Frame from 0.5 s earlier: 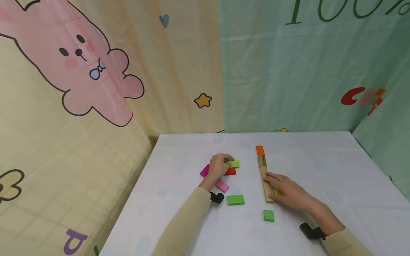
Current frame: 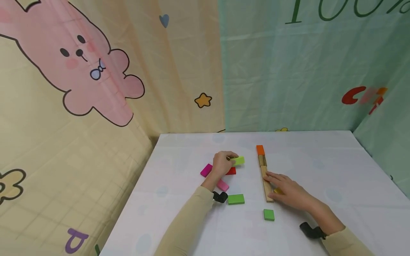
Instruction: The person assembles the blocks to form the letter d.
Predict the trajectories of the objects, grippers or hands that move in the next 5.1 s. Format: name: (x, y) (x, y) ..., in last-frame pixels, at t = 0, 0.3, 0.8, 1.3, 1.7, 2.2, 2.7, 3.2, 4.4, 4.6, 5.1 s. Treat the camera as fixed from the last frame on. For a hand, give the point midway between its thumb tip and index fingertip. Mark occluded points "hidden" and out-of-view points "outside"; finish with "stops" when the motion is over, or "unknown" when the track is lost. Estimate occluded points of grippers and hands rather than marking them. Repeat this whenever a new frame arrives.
lime green rectangular block: (238, 161) (240, 161) (245, 163) (249, 164) stops
left hand: (236, 159) (238, 160) (243, 162) (248, 162) (249, 163) (251, 164) (251, 164) (248, 162) (232, 166) (231, 168) (231, 171)

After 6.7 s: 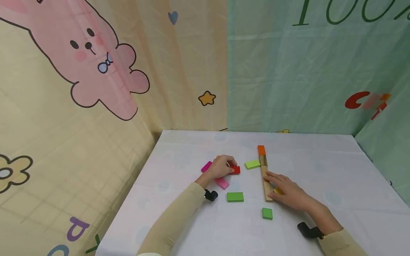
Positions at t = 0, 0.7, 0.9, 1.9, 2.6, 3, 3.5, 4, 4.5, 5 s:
left hand: (234, 170) (239, 168) (239, 168) (239, 168) (241, 168) (242, 168) (242, 167) (240, 164) (232, 161) (223, 159)

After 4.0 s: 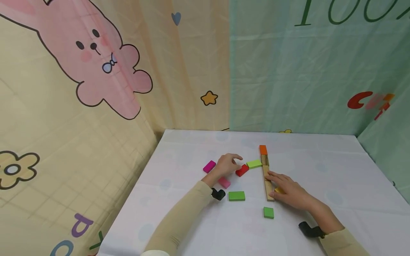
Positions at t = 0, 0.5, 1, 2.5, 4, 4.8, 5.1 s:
magenta rectangular block: (209, 166) hidden hidden (210, 166) (214, 164) (220, 165) (223, 165)
left hand: (241, 164) (234, 160) (225, 158) (209, 166) (214, 162) (221, 163) (224, 163)

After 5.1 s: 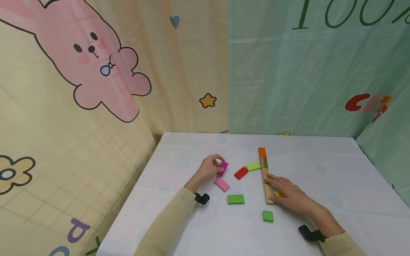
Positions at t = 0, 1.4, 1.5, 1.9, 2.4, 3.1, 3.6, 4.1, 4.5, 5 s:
magenta rectangular block: (222, 168) (229, 176) (229, 177) (230, 180) (232, 182) stops
left hand: (223, 166) (230, 175) (230, 175) (231, 178) (232, 181) (234, 183) (235, 182) (234, 181) (233, 179) (226, 180)

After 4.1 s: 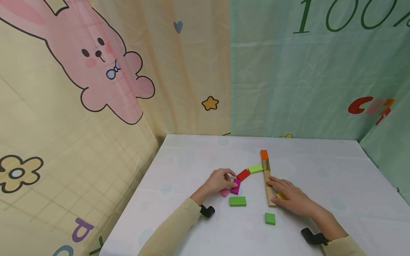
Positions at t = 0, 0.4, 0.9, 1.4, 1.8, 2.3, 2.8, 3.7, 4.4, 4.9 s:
light pink rectangular block: (224, 192) (224, 192) (224, 192) (224, 192) (222, 188) (222, 189) (221, 189) (228, 187) (234, 186) (240, 186)
left hand: (236, 182) (235, 181) (228, 182) (223, 187) (223, 189) (222, 190) (221, 189) (224, 185) (231, 184) (237, 183)

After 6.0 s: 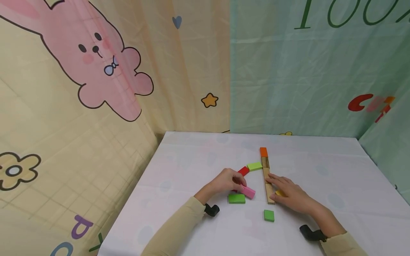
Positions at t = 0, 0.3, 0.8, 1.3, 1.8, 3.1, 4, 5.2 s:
light pink rectangular block: (247, 191) (248, 194) (248, 192) (248, 192) (248, 192) (244, 193) (239, 198) (237, 198)
left hand: (244, 189) (245, 191) (244, 188) (238, 180) stops

